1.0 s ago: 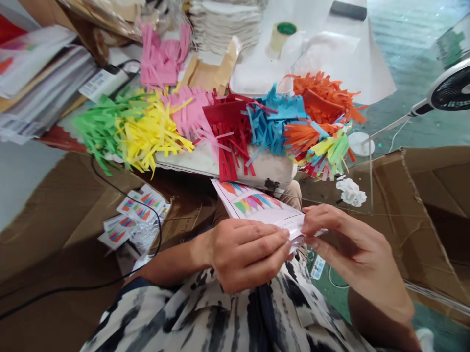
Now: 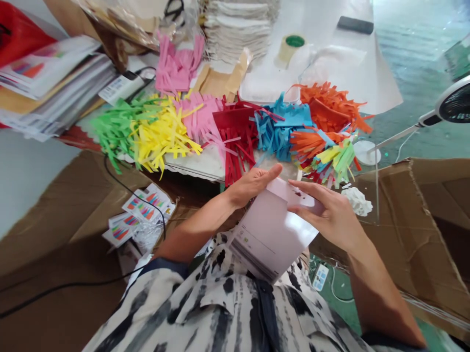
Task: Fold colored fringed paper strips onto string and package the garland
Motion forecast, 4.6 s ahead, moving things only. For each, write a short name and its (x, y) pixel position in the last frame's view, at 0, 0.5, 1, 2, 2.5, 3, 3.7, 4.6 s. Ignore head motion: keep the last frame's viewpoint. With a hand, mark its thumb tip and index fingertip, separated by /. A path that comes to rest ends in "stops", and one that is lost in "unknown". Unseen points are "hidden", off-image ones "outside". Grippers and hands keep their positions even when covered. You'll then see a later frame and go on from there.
white printed garland package: (273, 231) (270, 232) (268, 233) (265, 228) (262, 232) (259, 234) (257, 231) (261, 229)
left hand: (286, 168)/(286, 193) (287, 206)/(287, 200) (281, 219)/(283, 207) (285, 189)/(291, 183) (276, 200)/(288, 188) (272, 218)/(278, 205) (271, 219)/(275, 205) (267, 191)/(269, 194)
right hand: (290, 208)/(289, 183) (297, 207)/(291, 186) (295, 209)/(294, 194) (298, 206)/(288, 191) (294, 209)/(283, 196) (290, 214)/(279, 197) (289, 214)/(275, 195) (280, 198)/(280, 199)

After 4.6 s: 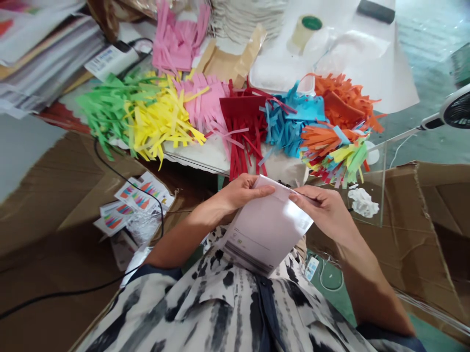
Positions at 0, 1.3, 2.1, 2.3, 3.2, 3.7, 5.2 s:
left hand: (279, 188)/(278, 191) (264, 185)/(265, 195) (277, 190)/(276, 192) (268, 184)/(275, 192) (257, 185)/(257, 187) (262, 189)/(260, 188) (258, 189)/(263, 187)
right hand: (290, 196)/(288, 197) (295, 204)/(289, 206) (294, 200)/(283, 195) (301, 201)/(289, 185) (296, 199)/(284, 199) (297, 203)/(288, 200) (304, 200)/(295, 203)

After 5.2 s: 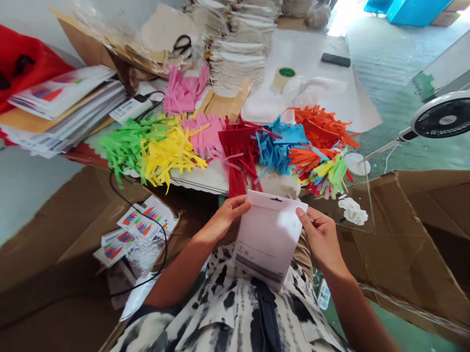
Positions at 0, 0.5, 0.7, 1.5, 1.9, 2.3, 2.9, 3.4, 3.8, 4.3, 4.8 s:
white printed garland package: (268, 238) (270, 239) (268, 211) (259, 166) (269, 152) stops
brown backing paper sheet: (225, 105) (225, 105) (225, 105) (209, 89) (249, 51) (310, 148) (363, 226) outside (365, 260) (290, 238) (273, 224)
left hand: (254, 204)/(260, 203) (267, 199)/(267, 200) (250, 159)/(256, 145) (233, 96)/(231, 94) (244, 25)/(239, 21) (306, 76)/(307, 54) (394, 183)/(443, 166) (429, 297)/outside (364, 192)/(348, 196) (329, 182)/(292, 202) (307, 176)/(279, 195)
right hand: (297, 212)/(290, 216) (293, 211)/(292, 220) (293, 166)/(294, 159) (273, 110)/(270, 105) (287, 55)/(306, 2) (390, 110)/(403, 110) (394, 220)/(374, 215) outside/(468, 216) (391, 250)/(392, 253) (335, 205)/(337, 197) (319, 193)/(318, 188)

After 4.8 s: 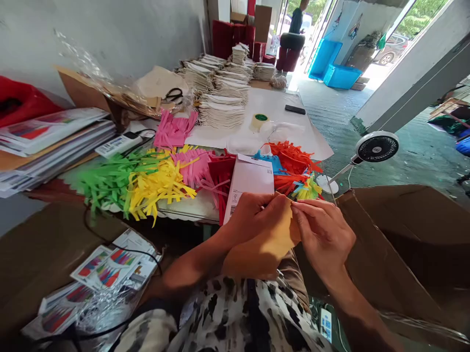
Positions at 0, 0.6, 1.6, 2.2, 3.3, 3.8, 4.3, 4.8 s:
white printed garland package: (250, 183) (250, 183) (250, 183) (250, 183) (256, 207) (275, 241) (281, 249) (283, 249)
brown backing paper sheet: (264, 242) (239, 220) (245, 227) (221, 192) (220, 219) (233, 264) (237, 274) (239, 274)
left hand: (285, 198)/(266, 216) (255, 181)/(251, 190) (251, 179)/(249, 185) (219, 158)/(225, 158) (245, 172)/(240, 177) (264, 201)/(262, 208) (270, 210)/(266, 216) (273, 210)/(271, 216)
right hand: (296, 211)/(294, 207) (281, 161)/(283, 164) (252, 168)/(256, 172) (264, 147)/(267, 151) (259, 159)/(268, 151) (268, 202)/(275, 184) (282, 222)/(286, 220) (278, 210)/(281, 211)

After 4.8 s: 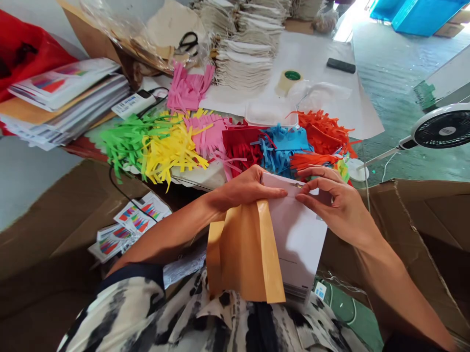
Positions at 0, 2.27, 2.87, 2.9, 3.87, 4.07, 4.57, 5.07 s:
white printed garland package: (295, 238) (285, 212) (282, 215) (282, 216) (294, 196) (306, 171) (286, 160) (270, 200)
brown backing paper sheet: (244, 252) (242, 110) (232, 114) (232, 114) (227, 112) stops
left hand: (291, 195)/(287, 200) (284, 86)/(281, 80) (257, 102)/(239, 96) (255, 106)/(240, 100) (228, 76)/(231, 83) (212, 142)/(251, 137) (281, 189)/(267, 159) (259, 169)/(259, 166)
right hand: (297, 195)/(300, 197) (324, 189)/(324, 195) (321, 191)/(319, 198) (322, 192)/(319, 199) (350, 194)/(339, 197) (358, 193)/(343, 187) (281, 209)/(314, 183) (296, 208)/(299, 184)

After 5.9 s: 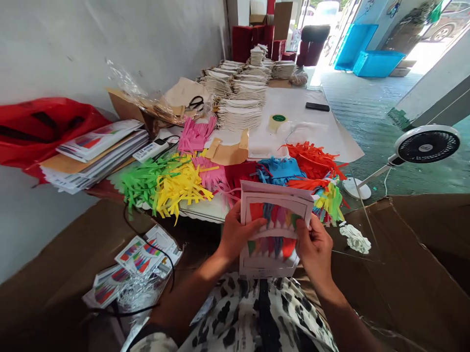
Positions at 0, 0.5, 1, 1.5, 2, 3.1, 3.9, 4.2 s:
white printed garland package: (273, 230) (278, 225) (278, 232) (288, 265) (289, 274) (281, 271) (289, 269) (290, 268)
left hand: (268, 220)/(258, 206) (265, 234)/(262, 224) (256, 227)/(257, 214) (264, 241)/(254, 216) (262, 256)/(258, 226) (258, 241)/(253, 228) (266, 243)/(264, 232) (267, 241)/(266, 230)
right hand: (299, 222)/(292, 215) (298, 220)/(291, 219) (301, 231)/(292, 231) (316, 242)/(332, 231) (316, 260)/(333, 245) unknown

